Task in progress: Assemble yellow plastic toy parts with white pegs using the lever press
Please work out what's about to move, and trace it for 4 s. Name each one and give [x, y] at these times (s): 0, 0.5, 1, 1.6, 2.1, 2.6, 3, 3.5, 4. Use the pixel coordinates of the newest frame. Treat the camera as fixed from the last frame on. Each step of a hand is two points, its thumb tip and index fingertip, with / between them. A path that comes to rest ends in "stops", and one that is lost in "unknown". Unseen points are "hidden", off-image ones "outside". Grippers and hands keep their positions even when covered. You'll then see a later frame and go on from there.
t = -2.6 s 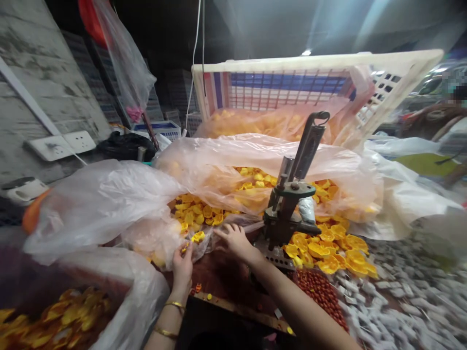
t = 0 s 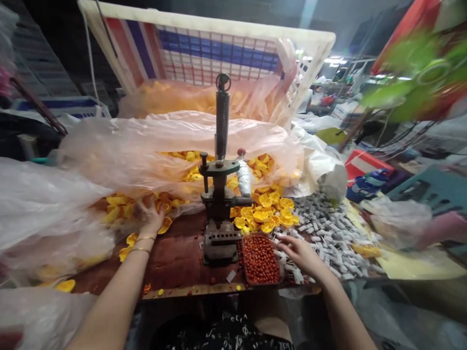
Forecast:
yellow plastic toy shell: hidden [163, 218] [200, 255] [206, 249] [209, 248] [211, 243] [205, 244] stops
white plastic peg: hidden [287, 231] [213, 263] hidden hidden hidden [200, 250] stops
left hand: [164, 204]/[155, 196] [165, 229]/[165, 228] [196, 269]/[198, 252] [203, 265]/[205, 245] [203, 262]/[200, 242] [204, 261]/[211, 241] [206, 251]/[205, 246] stops
right hand: [279, 243]/[274, 241] [284, 231]/[286, 232] [212, 268]/[211, 261] [209, 267]/[209, 262] [216, 267]/[210, 260] [224, 265]/[214, 251] [255, 247]/[252, 253] [213, 254]/[209, 253] [212, 251]/[212, 251]

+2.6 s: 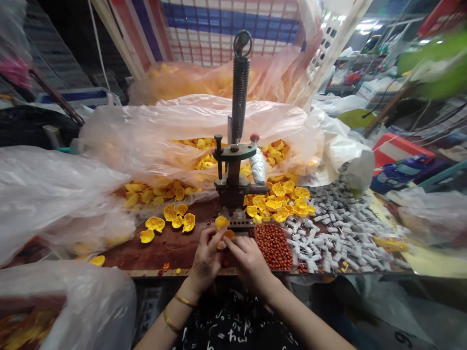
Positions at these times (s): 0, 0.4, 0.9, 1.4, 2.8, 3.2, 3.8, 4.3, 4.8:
yellow plastic toy shell: [223, 229] [218, 230] [220, 232] [219, 231] [5, 290] hidden hidden hidden hidden
yellow plastic toy shell: [185, 223] [185, 223] [185, 223] [185, 223] [185, 223] [187, 223] [213, 225] [222, 231] [209, 225]
white plastic peg: hidden hidden hidden hidden hidden hidden [283, 220] [246, 227] [210, 232]
left hand: [217, 246]/[224, 228] [219, 237]/[218, 232] [218, 236]/[221, 234] [216, 236]/[220, 231] [121, 252]/[119, 235] [198, 226]/[192, 226] [213, 238]/[215, 239] [215, 248]/[224, 232] [214, 236]/[208, 229]
right hand: [237, 251]/[227, 237] [267, 235]/[264, 241] [226, 240]/[222, 239] [225, 237]/[224, 237] [258, 173]/[258, 178] [287, 200]/[291, 207] [282, 223]/[283, 220] [227, 252]/[224, 246] [275, 240]/[271, 244]

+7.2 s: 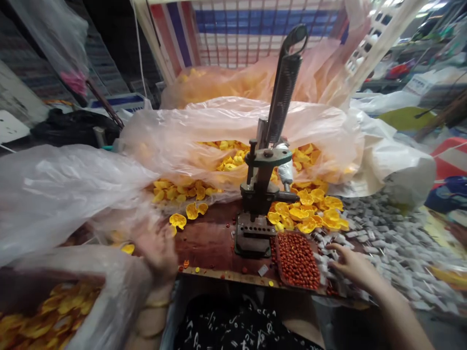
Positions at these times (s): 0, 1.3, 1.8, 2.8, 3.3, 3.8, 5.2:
press lever with white wrapped handle: [285, 167] [285, 167] [285, 167] [285, 167] [285, 167] [285, 167] [312, 144]
yellow plastic toy shell: [196, 210] [243, 237] [225, 228] [230, 232] [239, 233] [241, 229] [244, 215]
white plastic peg: hidden hidden [226, 236] [226, 236] [235, 237] [237, 234] hidden
right hand: [331, 257]/[327, 252] [242, 256]/[237, 258] [291, 247]/[285, 249] [288, 243]/[285, 244] [250, 244]/[242, 242] [249, 241]/[248, 239] [309, 150]/[304, 153]

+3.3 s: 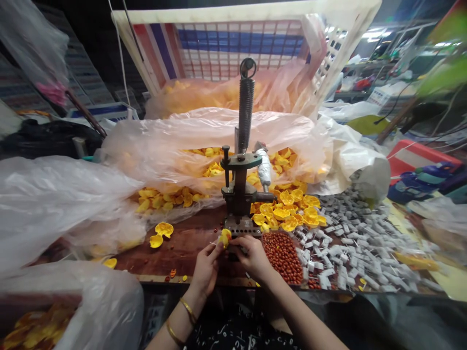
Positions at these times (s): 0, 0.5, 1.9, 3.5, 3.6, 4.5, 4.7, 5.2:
press lever with white wrapped handle: [263, 167] [263, 167] [280, 150] [273, 144] [271, 147] [265, 169] [264, 174] [264, 174]
yellow plastic toy shell: [225, 237] [228, 233] [231, 219] [237, 222] [238, 222] [227, 222] [221, 228] [206, 318]
white plastic peg: [220, 240] [221, 236] hidden hidden [234, 228] [219, 225] [210, 233] hidden
left hand: [224, 243]/[226, 240] [226, 239]/[229, 236] [238, 229]/[237, 225] [236, 229]/[240, 228] [235, 229]/[239, 229] [222, 225]/[226, 220] [213, 232]/[218, 227] [194, 316]/[201, 316]
right hand: [234, 246]/[227, 245] [234, 243]/[233, 242] [276, 154]/[274, 158] [272, 100]/[265, 118] [269, 100]/[266, 114] unknown

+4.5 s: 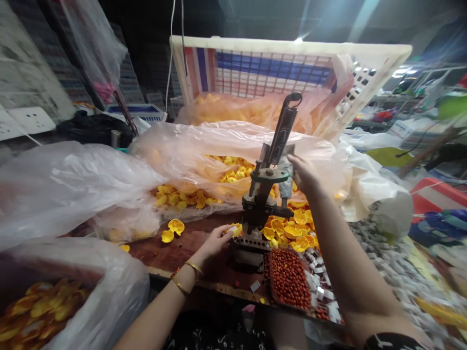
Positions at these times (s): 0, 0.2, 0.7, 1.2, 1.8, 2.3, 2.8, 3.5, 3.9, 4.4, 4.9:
yellow plastic toy shell: [237, 229] [230, 234] [201, 325] [205, 302] [118, 301] hidden hidden hidden hidden hidden hidden
yellow plastic toy shell: [173, 230] [173, 230] [173, 230] [173, 230] [173, 230] [180, 229] [232, 263] [232, 246] [229, 247] [226, 244] [238, 247]
white plastic peg: [232, 230] [224, 236] hidden hidden [121, 322] hidden hidden hidden hidden hidden hidden
white plastic peg: hidden hidden hidden hidden hidden hidden hidden hidden hidden [314, 260] [245, 260]
left hand: [236, 231]/[239, 227] [228, 236]/[232, 232] [198, 316]/[204, 319] [204, 297]/[209, 303] [126, 329]/[119, 320] [183, 239]/[179, 226] [228, 258]/[228, 243] [236, 258]/[239, 244] [231, 260]/[229, 246] [226, 257]/[224, 244] [234, 260]/[237, 249]

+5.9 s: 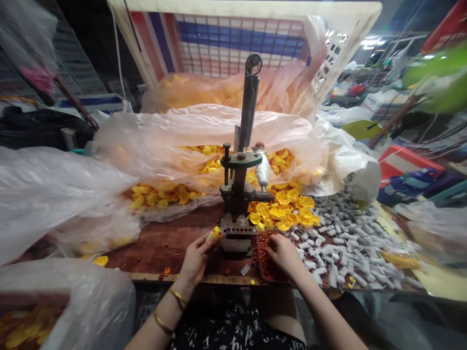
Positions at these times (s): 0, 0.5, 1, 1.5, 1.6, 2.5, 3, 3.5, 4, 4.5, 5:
press lever with white wrapped handle: [262, 169] [262, 169] [262, 169] [262, 169] [262, 169] [262, 169] [283, 165] [263, 171] stops
yellow plastic toy shell: [216, 233] [220, 231] [219, 233] [221, 234] [221, 234] [228, 218] [232, 221] hidden hidden hidden hidden
yellow plastic toy shell: hidden hidden hidden hidden hidden hidden hidden hidden [181, 196] [217, 243] [223, 242]
white plastic peg: hidden hidden hidden hidden hidden hidden hidden hidden hidden [253, 236] [227, 254]
left hand: [217, 237]/[216, 231] [217, 236]/[218, 233] [218, 238]/[220, 235] [219, 239]/[222, 236] [220, 239]/[222, 238] [234, 230]/[234, 223] [236, 229]/[233, 228] unknown
right hand: [270, 246]/[267, 248] [229, 239]/[230, 237] [226, 241]/[228, 239] [227, 242]/[228, 239] [227, 242]/[228, 239] [262, 200]/[261, 204] [291, 149]/[277, 145] [305, 209]/[306, 213] [297, 234]/[297, 237] [254, 234]/[259, 234] [227, 249]/[239, 254]

